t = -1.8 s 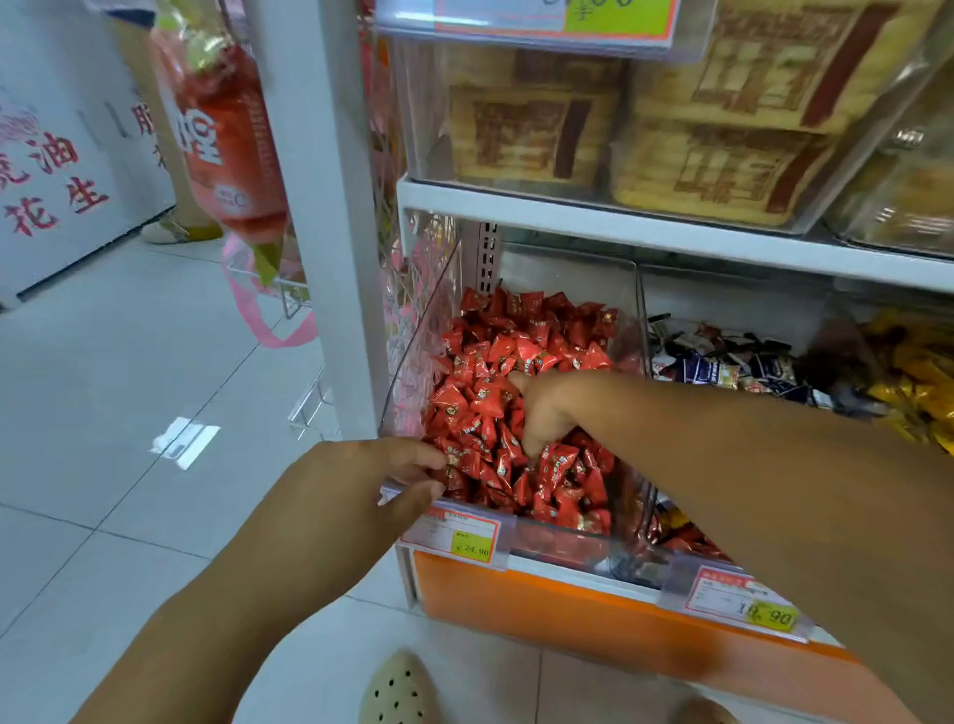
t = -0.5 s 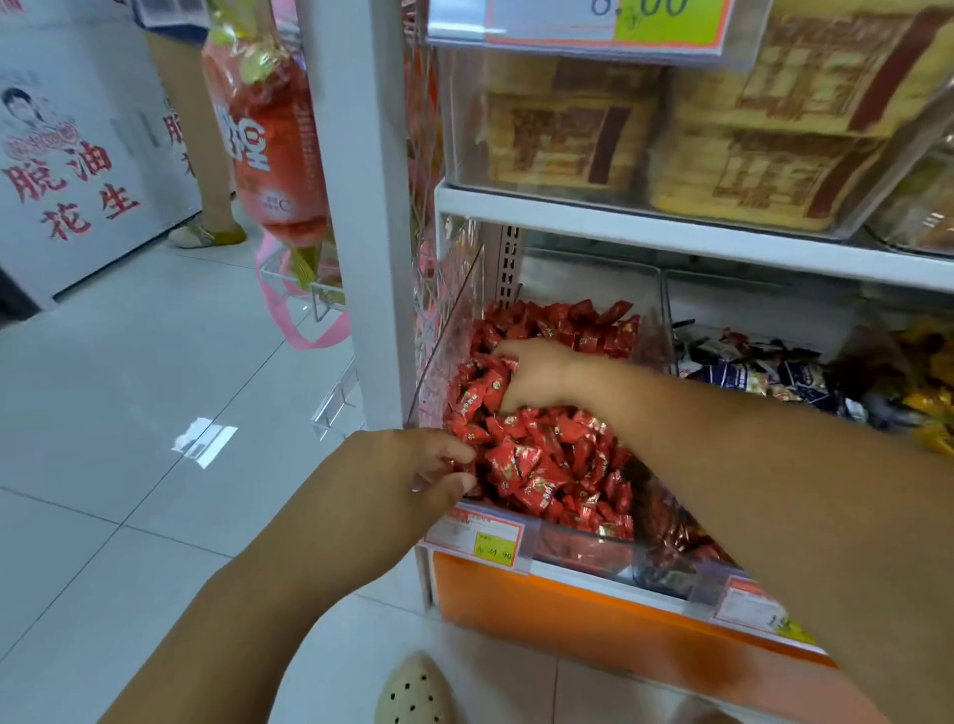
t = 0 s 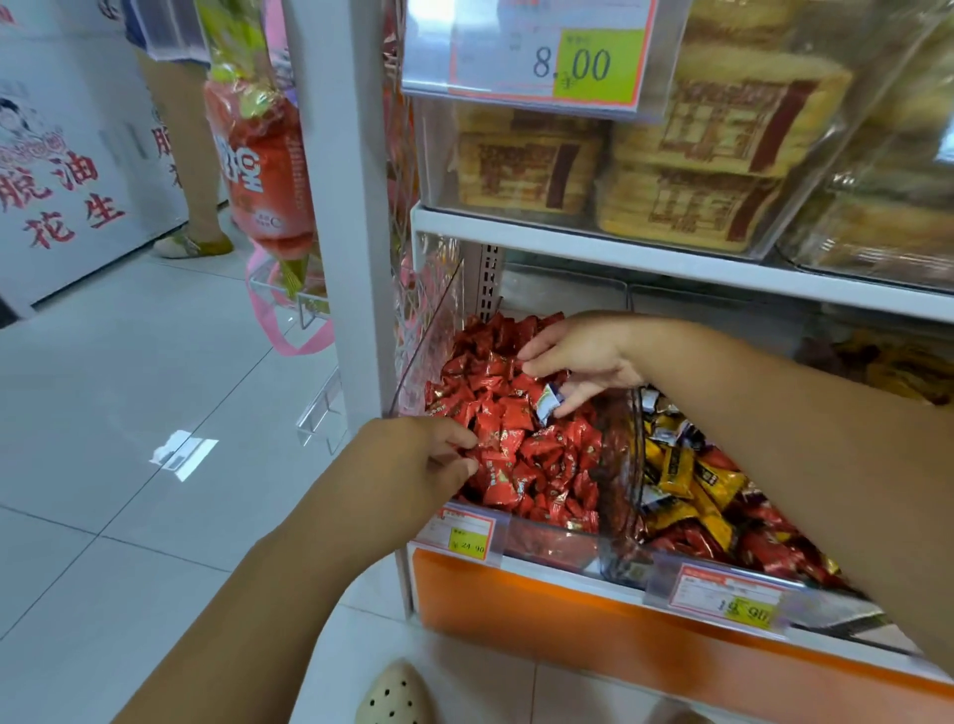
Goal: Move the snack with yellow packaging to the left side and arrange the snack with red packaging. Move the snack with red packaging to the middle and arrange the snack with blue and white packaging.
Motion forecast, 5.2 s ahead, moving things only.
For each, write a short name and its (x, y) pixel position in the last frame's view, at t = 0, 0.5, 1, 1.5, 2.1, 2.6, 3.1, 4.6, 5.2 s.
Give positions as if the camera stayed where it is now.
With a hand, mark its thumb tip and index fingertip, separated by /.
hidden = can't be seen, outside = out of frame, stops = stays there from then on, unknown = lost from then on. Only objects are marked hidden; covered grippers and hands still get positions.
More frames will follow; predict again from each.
blue and white wrapped candy: (547, 402) (610, 350) hidden hidden hidden hidden hidden hidden hidden
yellow snack packet: hidden hidden (729, 485) (719, 449) outside hidden hidden hidden hidden
bunch of yellow snack packets: hidden hidden hidden hidden hidden hidden hidden (740, 490) (729, 458)
bunch of yellow snack packets: hidden hidden hidden hidden hidden hidden (749, 435) (752, 465) (883, 429)
left hand: (476, 459)/(485, 434) (514, 439)/(526, 416) (663, 417)/(679, 395) (670, 432)/(686, 409) (823, 502)/(841, 457) (819, 473)/(836, 438) (761, 502)/(754, 470) (730, 508)/(741, 488) (738, 482)/(737, 453)
right hand: (522, 382)/(514, 365) (609, 367)/(596, 327) (751, 451)/(726, 446) (698, 452)/(679, 423) outside outside (787, 496)/(767, 441) (752, 491)/(741, 456) (874, 437)/(877, 403)

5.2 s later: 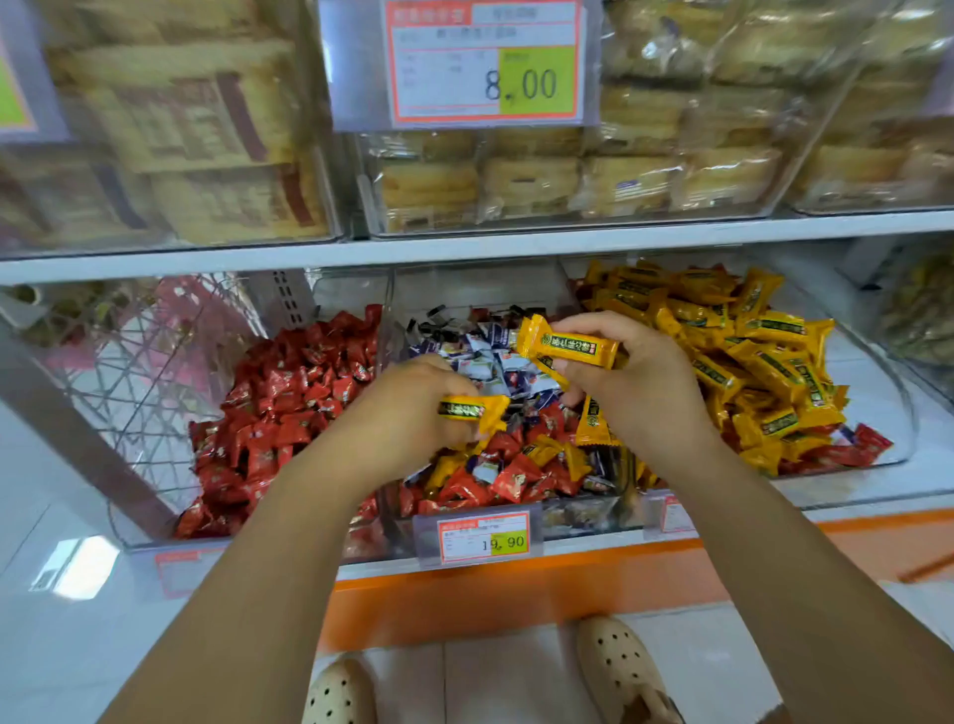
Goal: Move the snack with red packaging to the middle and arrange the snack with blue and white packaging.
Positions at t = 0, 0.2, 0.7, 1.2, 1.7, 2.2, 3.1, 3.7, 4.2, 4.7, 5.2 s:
bunch of yellow snack packets: (473, 411) (496, 354) (754, 399) hidden hidden hidden hidden hidden hidden hidden hidden
bunch of yellow snack packets: (569, 349) (660, 328) (776, 357) hidden hidden hidden hidden hidden hidden hidden hidden
yellow snack packet: hidden hidden hidden hidden hidden hidden (449, 473) (454, 438) (606, 327) (672, 320) hidden
yellow snack packet: hidden hidden hidden hidden hidden hidden (511, 437) (531, 450) (738, 305) hidden hidden
left hand: (480, 431)/(482, 403) (517, 367)/(519, 369) (751, 415)/(762, 322) (762, 425)/(743, 310) (733, 431)/(731, 331) (642, 399)/(641, 313) (458, 485)/(466, 439) (451, 422)/(468, 407) (584, 341)/(602, 309) (675, 355)/(688, 312) (456, 384)/(471, 341)
right hand: (561, 359)/(552, 330) (646, 329)/(655, 302) (778, 365)/(779, 319) (769, 352)/(778, 311) (758, 357)/(767, 318) (728, 352)/(714, 317) (520, 439)/(502, 409) (561, 448)/(533, 414) (749, 326)/(742, 283) (740, 346)/(735, 304) (622, 342)/(589, 313)

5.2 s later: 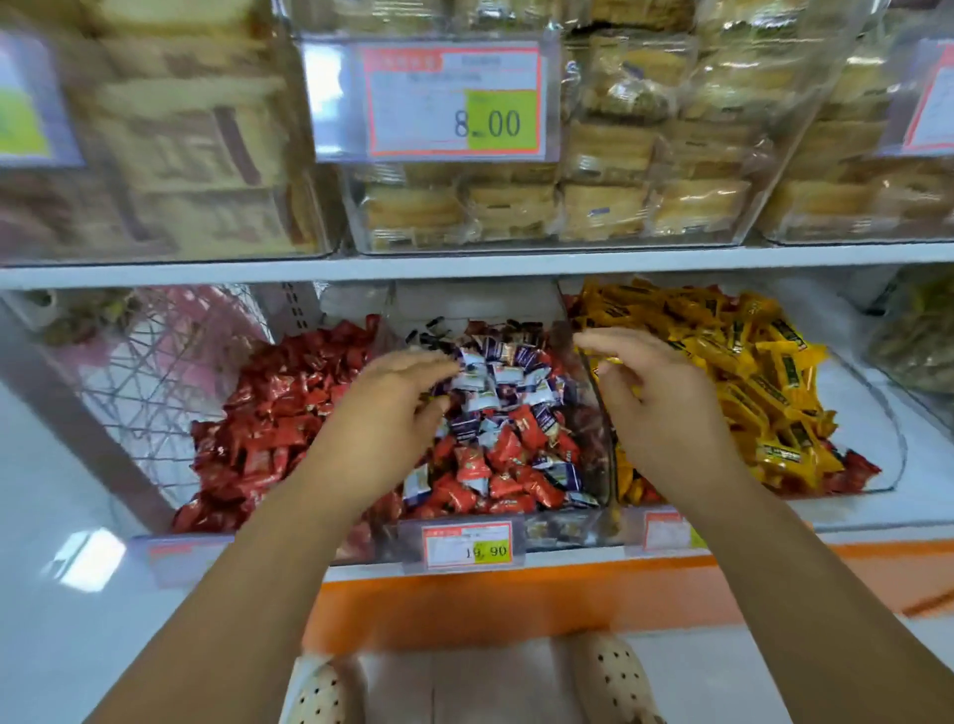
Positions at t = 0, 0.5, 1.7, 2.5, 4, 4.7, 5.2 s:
bunch of yellow snack packets: hidden (408, 421) (479, 367) (492, 359) (459, 376) (727, 310) hidden
left hand: (443, 395)/(459, 353) (361, 433)/(362, 368) (414, 407)/(413, 346) (402, 369)/(417, 343) (385, 413)/(394, 365) (627, 328)/(622, 288) (663, 339)/(659, 303)
right hand: (603, 360)/(572, 331) (400, 436)/(402, 381) (452, 396)/(446, 358) (460, 383)/(456, 353) (427, 382)/(433, 374) (684, 303)/(721, 332) (675, 331)/(690, 295)

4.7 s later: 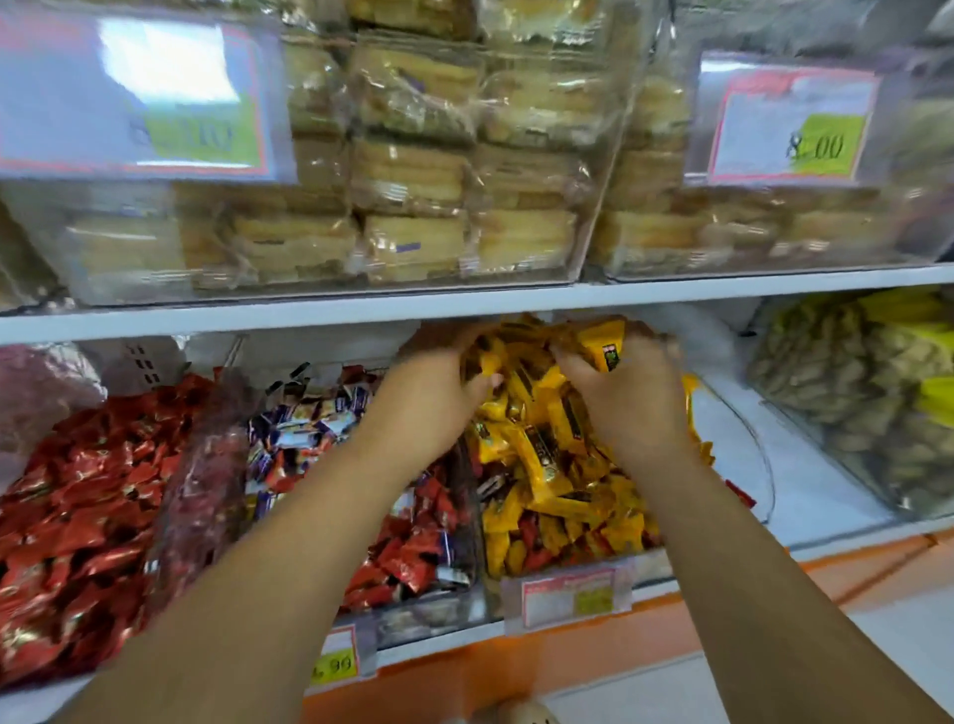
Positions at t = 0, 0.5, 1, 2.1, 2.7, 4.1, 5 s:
bunch of red wrapped candies: hidden hidden hidden hidden (283, 543) (257, 505) hidden
left hand: (498, 369)/(494, 326) (542, 379)/(539, 339) (314, 440)/(331, 376) (207, 497)/(200, 410) (204, 532)/(209, 433) (164, 518)/(183, 443) (108, 477)/(135, 427)
right hand: (556, 340)/(597, 368) (552, 369)/(569, 330) (480, 372)/(460, 348) (338, 447)/(327, 382) (272, 560)/(257, 535) (225, 486)/(208, 469) (279, 458)/(242, 460)

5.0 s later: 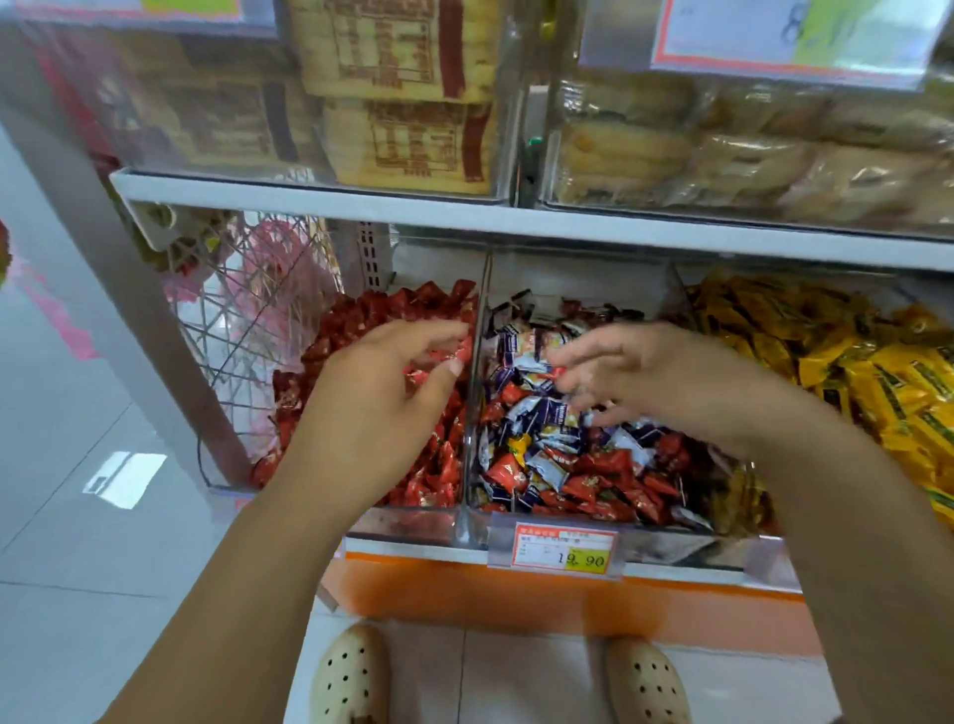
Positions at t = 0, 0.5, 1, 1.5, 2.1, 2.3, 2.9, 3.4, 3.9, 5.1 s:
bunch of red wrapped candies: hidden hidden (584, 439) (479, 351) hidden hidden hidden hidden hidden hidden
bunch of red wrapped candies: hidden hidden (627, 443) (573, 349) hidden hidden hidden hidden hidden hidden
bunch of red wrapped candies: hidden hidden hidden (597, 452) (597, 452) (595, 447) (509, 403) (536, 383) (441, 311) hidden
left hand: (454, 359)/(473, 322) (600, 509)/(585, 457) (589, 455)/(611, 436) (489, 333)/(506, 306) (426, 359)/(442, 323) (497, 397)/(512, 365) (484, 404)/(493, 344) (443, 400)/(455, 354) (397, 395)/(411, 365) (484, 415)/(490, 344)
right hand: (575, 374)/(541, 369) (607, 518)/(583, 456) (618, 444)/(605, 432) (582, 353)/(573, 343) (554, 374)/(532, 367) (584, 473)/(575, 429) (497, 415)/(483, 395) (522, 383)/(509, 373) (437, 303)/(435, 256) (486, 408)/(488, 358)

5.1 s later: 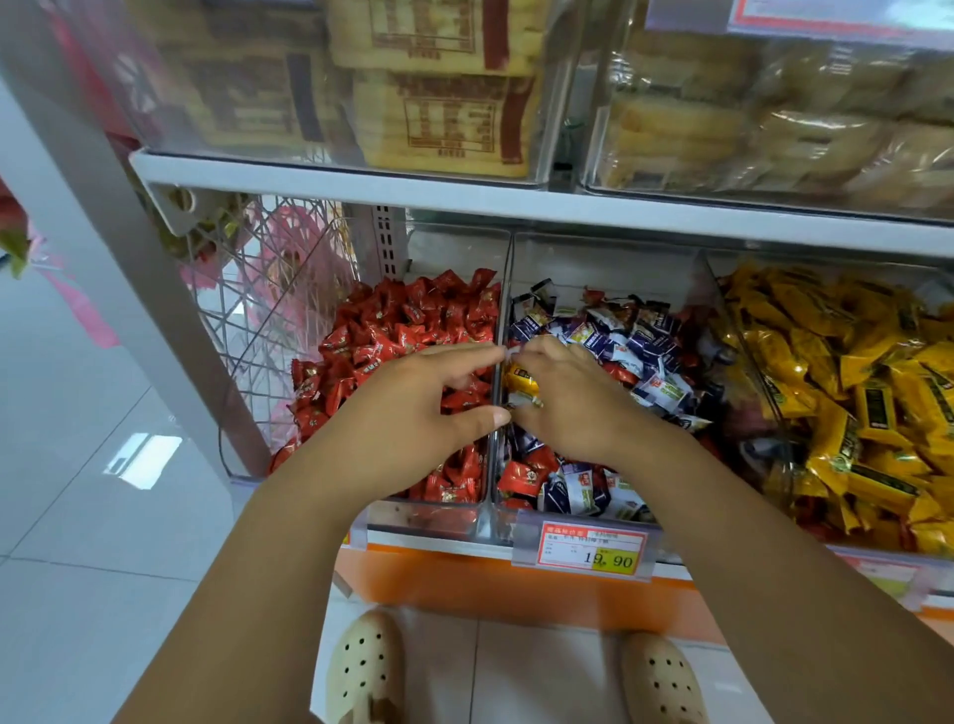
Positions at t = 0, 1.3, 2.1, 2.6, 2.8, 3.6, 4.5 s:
yellow snack packet: hidden (524, 420) (609, 363) (828, 353) hidden hidden hidden
yellow snack packet: (522, 382) (548, 441) (662, 395) (921, 340) hidden hidden hidden
red wrapped candy: hidden hidden hidden hidden hidden (648, 396) (575, 392)
left hand: (508, 410)/(514, 336) (512, 411)/(519, 335) (647, 383)/(654, 357) (847, 378)/(873, 290) (827, 367)/(856, 291) (532, 403)/(542, 326) (517, 426)/(519, 336)
right hand: (507, 401)/(508, 350) (523, 422)/(509, 388) (675, 351)/(660, 320) (889, 321)/(889, 296) (909, 314)/(910, 286) (669, 391)/(633, 353) (557, 408)/(559, 403)

